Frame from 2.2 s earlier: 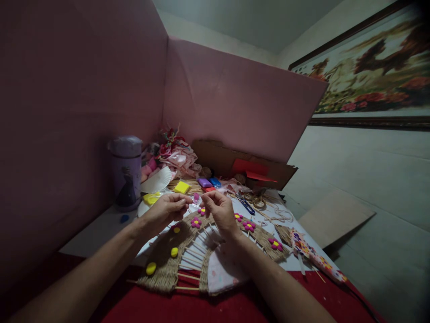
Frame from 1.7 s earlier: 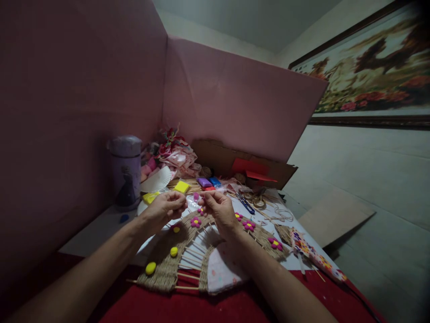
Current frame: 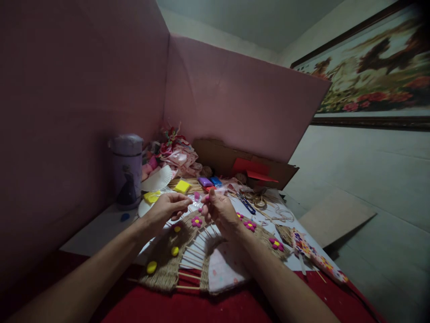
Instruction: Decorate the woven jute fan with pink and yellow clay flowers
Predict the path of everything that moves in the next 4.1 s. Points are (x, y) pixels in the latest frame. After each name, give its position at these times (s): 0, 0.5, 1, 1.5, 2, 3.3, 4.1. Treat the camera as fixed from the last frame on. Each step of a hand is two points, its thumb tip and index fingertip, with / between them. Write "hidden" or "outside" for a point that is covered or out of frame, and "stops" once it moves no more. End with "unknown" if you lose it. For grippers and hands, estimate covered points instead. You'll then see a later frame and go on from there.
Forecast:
small pink clay petal: hidden (196, 201) (194, 205) (194, 204) hidden (183, 229) (184, 229)
left hand: (193, 202)/(193, 204) (195, 202)/(193, 208) (194, 202)/(191, 211) (191, 200)/(189, 206) (167, 219)/(173, 218) (166, 224)/(178, 226) (167, 223)/(180, 223)
right hand: (209, 190)/(203, 202) (200, 199)/(199, 198) (193, 209)/(197, 203) (195, 205)/(196, 206) (188, 229)/(186, 229) (188, 236)/(185, 232) (190, 232)/(186, 232)

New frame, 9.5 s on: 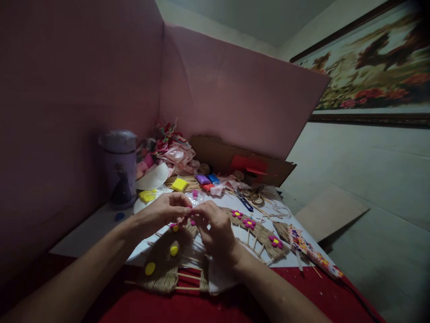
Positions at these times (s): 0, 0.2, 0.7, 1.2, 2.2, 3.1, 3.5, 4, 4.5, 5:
pink clay lump: hidden hidden hidden (181, 208) hidden hidden hidden hidden (178, 215) (174, 214)
small pink clay petal: hidden hidden (188, 214) (193, 210) (196, 208) (195, 211) (194, 213) hidden hidden hidden
left hand: (193, 212)/(192, 209) (193, 213)/(194, 210) (192, 216)/(189, 213) (186, 198)/(188, 203) (195, 205)/(192, 215) (195, 209)/(194, 216) (193, 206)/(189, 213) (184, 223)/(183, 223) (188, 210)/(191, 209) (188, 203)/(186, 210)
right hand: (195, 217)/(191, 215) (196, 217)/(190, 213) (192, 220)/(189, 220) (198, 208)/(195, 212) (197, 212)/(195, 212) (200, 214)/(193, 214) (198, 213)/(198, 215) (199, 208)/(200, 210) (197, 211)/(194, 211) (198, 207)/(197, 206)

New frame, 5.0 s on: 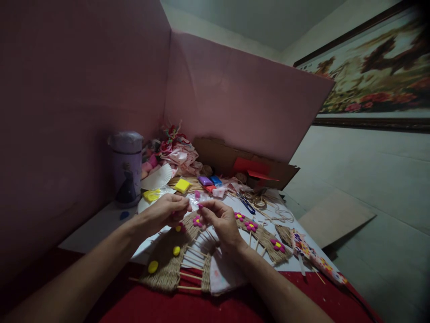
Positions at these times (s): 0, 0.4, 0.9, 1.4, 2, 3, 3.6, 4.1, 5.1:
left hand: (191, 203)/(190, 210) (199, 206)/(195, 215) (195, 200)/(188, 213) (194, 204)/(190, 208) (191, 198)/(194, 207) (177, 230)/(173, 228) (177, 232)/(176, 231) (179, 232)/(177, 232) (171, 228)/(171, 231)
right hand: (201, 208)/(200, 206) (198, 212)/(201, 213) (207, 207)/(206, 215) (202, 212)/(202, 221) (202, 213)/(202, 222) (200, 217)/(199, 222) (199, 218)/(198, 223) (198, 220)/(197, 224) (181, 242)/(177, 238)

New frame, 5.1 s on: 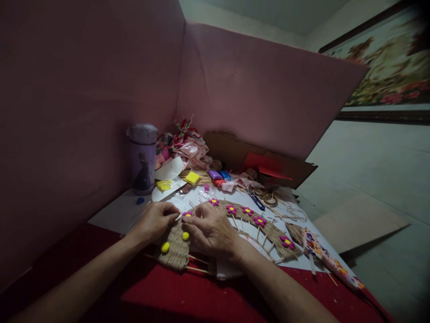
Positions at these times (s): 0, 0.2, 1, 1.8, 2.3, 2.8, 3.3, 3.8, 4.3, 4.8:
left hand: (181, 215)/(181, 218) (178, 213)/(179, 214) (182, 211)/(178, 208) (183, 208)/(180, 205) stops
right hand: (190, 227)/(186, 224) (189, 226)/(187, 227) (193, 223)/(187, 219) (192, 227)/(184, 215) (189, 227)/(184, 213) (198, 217)/(190, 208) (202, 211)/(194, 203) (194, 221)/(189, 208) (190, 231)/(186, 215) (197, 223)/(195, 216)

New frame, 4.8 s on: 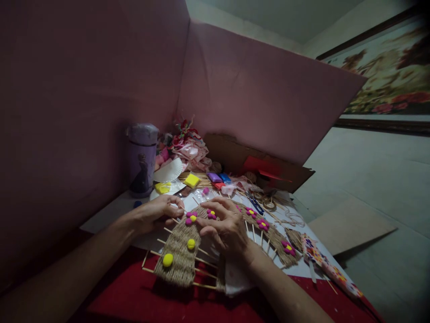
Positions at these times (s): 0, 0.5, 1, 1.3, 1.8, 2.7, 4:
pink clay lump: hidden hidden hidden (209, 197) (213, 201) (198, 186) hidden
left hand: (185, 214)/(182, 211) (181, 195)/(175, 199) (197, 177)/(197, 180) (212, 196)/(213, 191) (214, 201)/(212, 201) (201, 187)/(202, 186) (211, 200)/(205, 208)
right hand: (201, 232)/(196, 222) (221, 215)/(209, 208) (231, 204)/(221, 201) (215, 206)/(214, 194) (214, 208)/(211, 206) (223, 196)/(220, 194) (213, 206)/(210, 206)

